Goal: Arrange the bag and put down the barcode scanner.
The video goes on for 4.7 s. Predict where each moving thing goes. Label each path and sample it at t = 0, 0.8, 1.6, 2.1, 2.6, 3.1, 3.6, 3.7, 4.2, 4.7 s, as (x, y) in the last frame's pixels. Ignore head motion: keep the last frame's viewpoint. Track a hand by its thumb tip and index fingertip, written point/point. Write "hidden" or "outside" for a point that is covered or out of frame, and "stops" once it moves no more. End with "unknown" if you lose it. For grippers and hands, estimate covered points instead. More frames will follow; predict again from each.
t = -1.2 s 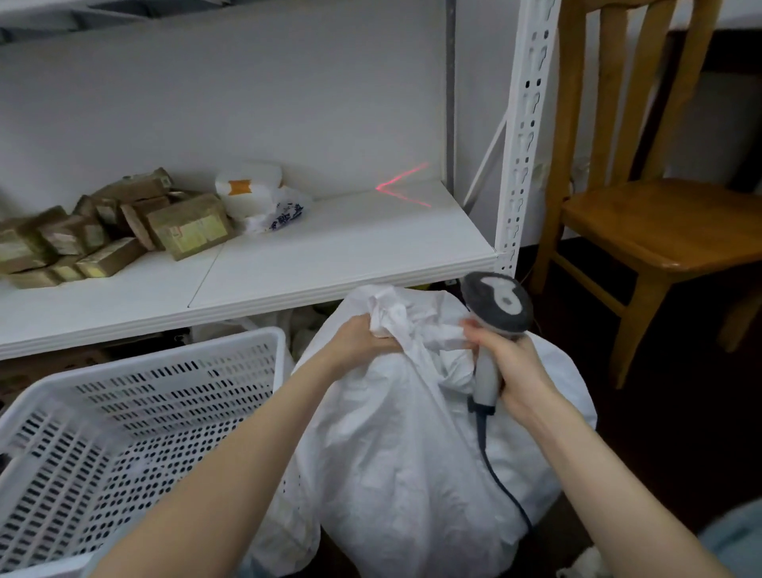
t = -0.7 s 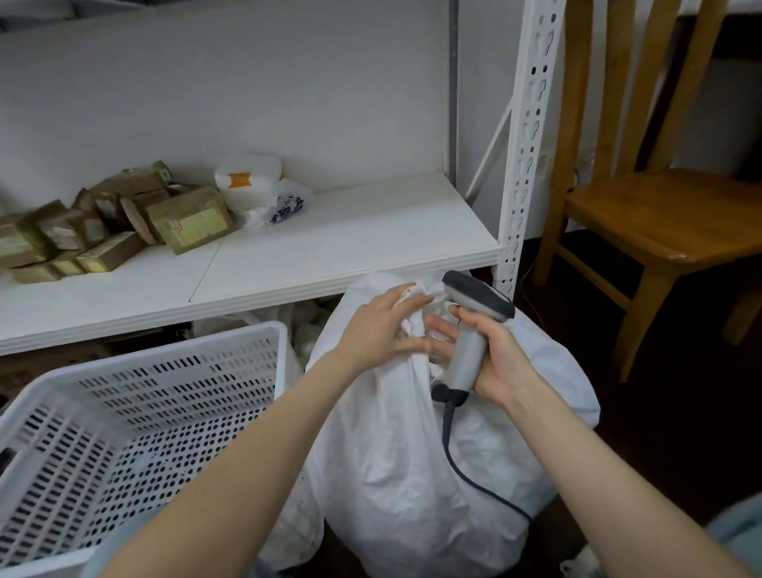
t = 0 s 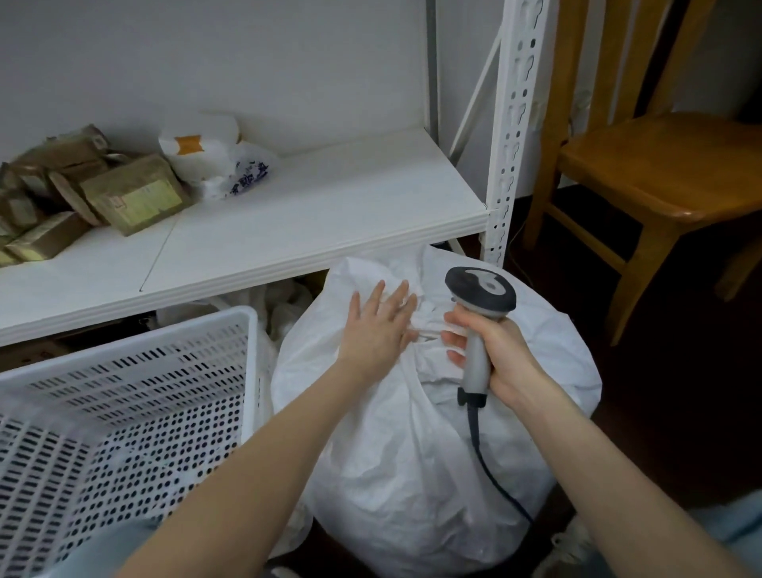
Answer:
white woven sack: (423, 405) (422, 408) (418, 408) (422, 404) (432, 382) stops
gray corded barcode scanner: (479, 328) (530, 353) (509, 357) (522, 360) (515, 290) (492, 103) (445, 165) (435, 164) (412, 174) (408, 185)
left hand: (415, 327)/(413, 290) (454, 329)/(441, 278) (441, 358)/(437, 313) (418, 352)/(410, 302) (382, 303)/(364, 269) (410, 223)/(392, 207) (413, 205)/(395, 191) (405, 206)/(389, 192) (384, 213)/(374, 196) (376, 212)/(367, 194)
right hand: (450, 309)/(449, 307) (505, 322)/(485, 321) (477, 331)/(473, 335) (487, 327)/(481, 332) (459, 246)/(463, 264) (432, 104)/(454, 113) (409, 162)/(425, 168) (404, 160)/(424, 170) (392, 177)/(406, 179) (405, 188)/(412, 185)

